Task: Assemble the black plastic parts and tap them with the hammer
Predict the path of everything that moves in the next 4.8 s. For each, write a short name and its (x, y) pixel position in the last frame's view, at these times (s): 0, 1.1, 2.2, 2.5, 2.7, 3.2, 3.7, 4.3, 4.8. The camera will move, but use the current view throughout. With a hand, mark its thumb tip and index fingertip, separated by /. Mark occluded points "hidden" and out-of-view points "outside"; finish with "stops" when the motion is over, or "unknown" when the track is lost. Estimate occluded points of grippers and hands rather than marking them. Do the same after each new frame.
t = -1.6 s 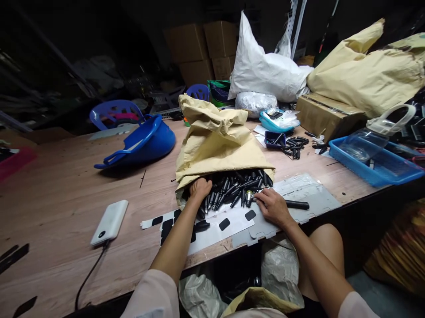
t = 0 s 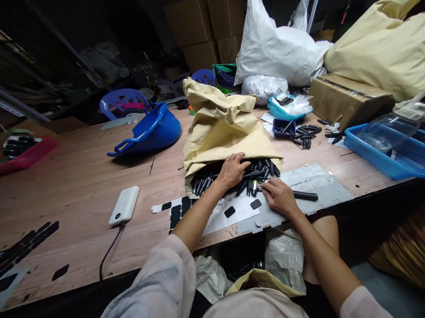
small hammer with black handle: (286, 192) (285, 192) (261, 217) (267, 208) (270, 209) (277, 207) stops
left hand: (242, 169)/(250, 164) (239, 208)/(240, 202) (241, 211)/(241, 208) (241, 211)/(242, 207) (239, 209)/(242, 203) (238, 209)/(240, 199) (238, 206)/(241, 203) stops
right hand: (265, 190)/(259, 187) (267, 189)/(265, 184) (267, 217)/(249, 204) (268, 211)/(255, 198) (270, 210)/(261, 197) (274, 209)/(268, 196) stops

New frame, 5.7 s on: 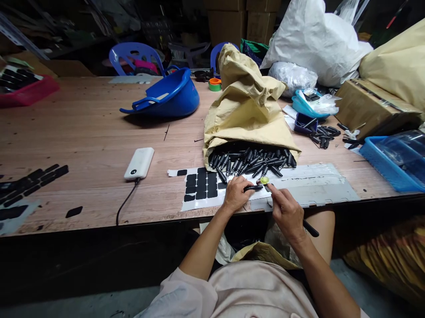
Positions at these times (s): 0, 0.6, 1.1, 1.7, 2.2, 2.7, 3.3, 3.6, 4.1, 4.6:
small hammer with black handle: (275, 194) (296, 189) (300, 189) (303, 185) (302, 186) (303, 186) (304, 187) (304, 187) (296, 189) (275, 195)
black plastic part: (252, 188) (252, 187) (253, 186) (262, 222) hidden hidden hidden hidden hidden hidden
black plastic part: hidden hidden hidden hidden (218, 174) (218, 179) (254, 187) stops
left hand: (252, 191)/(254, 187) (251, 188)/(253, 186) (249, 184)/(251, 188) (264, 227)/(263, 222) (221, 173)/(218, 178) (220, 184)/(217, 185) (249, 192)/(251, 189) (253, 194)/(253, 189) stops
right hand: (276, 198)/(266, 185) (295, 188)/(289, 179) (297, 188)/(293, 180) (303, 187)/(301, 178) (303, 187)/(300, 178) (302, 187)/(299, 178) (303, 187)/(300, 178) (302, 187)/(301, 178) (293, 190)/(289, 178) (274, 197)/(265, 186)

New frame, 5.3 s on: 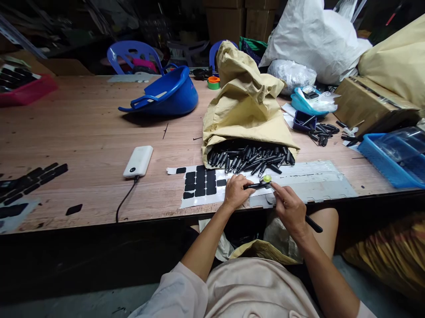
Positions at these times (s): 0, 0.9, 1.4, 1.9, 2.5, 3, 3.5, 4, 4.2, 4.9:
small hammer with black handle: (279, 193) (312, 182) (311, 180) (310, 182) (309, 183) (278, 196) (279, 196) (309, 183) stops
black plastic part: hidden hidden hidden (222, 167) (252, 187) (251, 188) (251, 188) (253, 187) (255, 192) hidden
left hand: (252, 190)/(254, 185) (251, 191)/(254, 187) (246, 198)/(247, 193) (224, 168)/(222, 170) (252, 190)/(252, 186) (253, 191)/(254, 187) (253, 191)/(253, 187) (252, 188)/(253, 188) (255, 193)/(255, 192) (232, 162)/(234, 161)
right hand: (278, 192)/(270, 182) (308, 181)/(307, 173) (308, 180)/(308, 172) (308, 181)/(307, 172) (306, 183)/(304, 173) (278, 200)/(266, 186) (281, 199)/(269, 187) (308, 183)/(302, 176) (305, 181)/(301, 174) (304, 183)/(301, 175)

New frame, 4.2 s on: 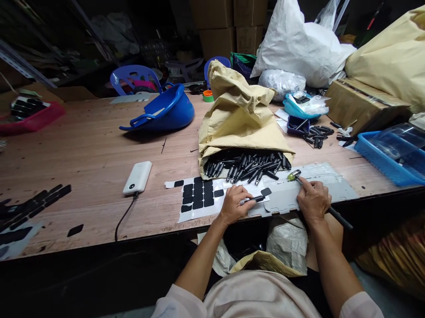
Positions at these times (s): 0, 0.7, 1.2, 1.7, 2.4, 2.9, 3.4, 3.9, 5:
small hammer with black handle: (305, 185) (305, 186) (306, 187) (306, 185) (271, 201) (273, 203) (309, 184) stops
black plastic part: hidden (229, 172) (233, 180) (250, 193) (250, 194) (250, 196) (251, 195) hidden hidden
left hand: (254, 201)/(253, 200) (229, 171)/(231, 170) (234, 183)/(236, 178) (250, 197)/(251, 192) (251, 198)/(252, 193) (251, 198)/(252, 194) (251, 195)/(252, 193) (265, 231)/(264, 223) (245, 194)/(246, 189)
right hand: (304, 185)/(299, 178) (303, 187)/(300, 178) (303, 187)/(300, 178) (303, 184)/(303, 183) (268, 202)/(259, 189) (270, 202)/(262, 190) (305, 181)/(303, 176) stops

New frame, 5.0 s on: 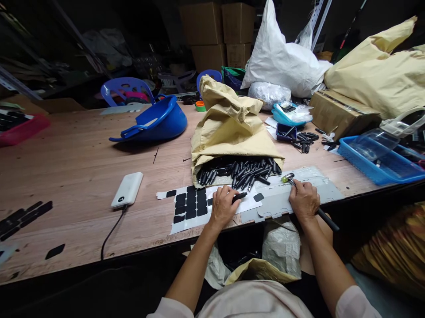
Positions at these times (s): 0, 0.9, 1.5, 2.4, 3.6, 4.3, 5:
small hammer with black handle: (299, 189) (263, 204) (265, 206) (299, 186) (300, 187) (262, 207) (300, 189)
left hand: (238, 200)/(239, 195) (244, 203)/(244, 199) (244, 203)/(244, 200) (249, 218)/(245, 213) (244, 202)/(243, 199) stops
right hand: (294, 186)/(293, 181) (258, 203)/(252, 193) (262, 206)/(255, 196) (295, 184)/(294, 180) (297, 185)/(294, 180) (259, 205)/(250, 198) (297, 187)/(293, 182)

